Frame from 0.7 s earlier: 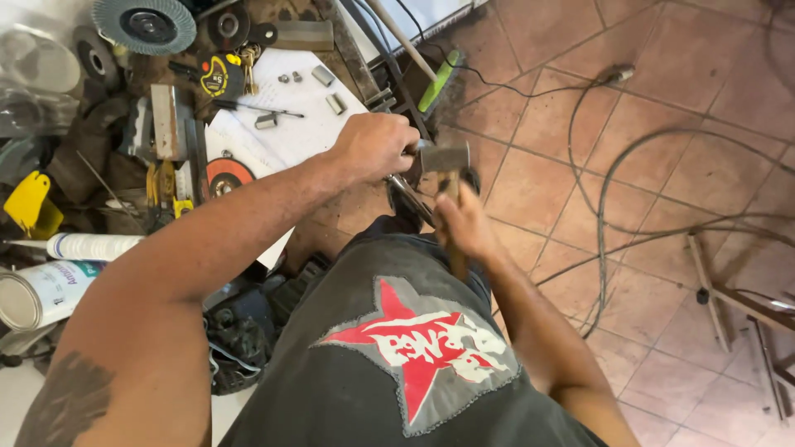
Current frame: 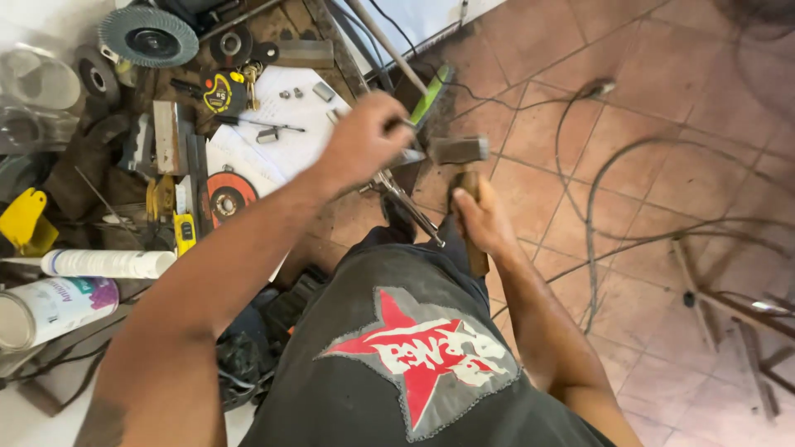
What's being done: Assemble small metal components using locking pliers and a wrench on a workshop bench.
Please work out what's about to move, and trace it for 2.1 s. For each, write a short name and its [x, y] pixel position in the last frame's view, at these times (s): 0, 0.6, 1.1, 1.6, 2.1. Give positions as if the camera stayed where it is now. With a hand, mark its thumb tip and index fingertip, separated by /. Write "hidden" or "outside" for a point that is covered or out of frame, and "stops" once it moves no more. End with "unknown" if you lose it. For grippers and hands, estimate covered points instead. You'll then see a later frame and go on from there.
wooden-handled hammer: [467, 189] [293, 56] [300, 51] stops
metal locking pliers: [407, 206] [407, 206] [410, 199] [418, 193] [403, 226]
small metal sleeve piece: hidden hidden [370, 185] [373, 188] [297, 256]
long dark metal file: [400, 127] [219, 130] [213, 173] stops
left hand: [405, 142]/[401, 131] [203, 157]/[197, 153] [362, 181]/[383, 192] [366, 178]/[374, 174] [280, 261]/[286, 249]
right hand: [456, 190]/[458, 184] [298, 74]/[268, 39] [426, 226]/[416, 218] [423, 199]/[425, 193] [440, 210]/[427, 206]

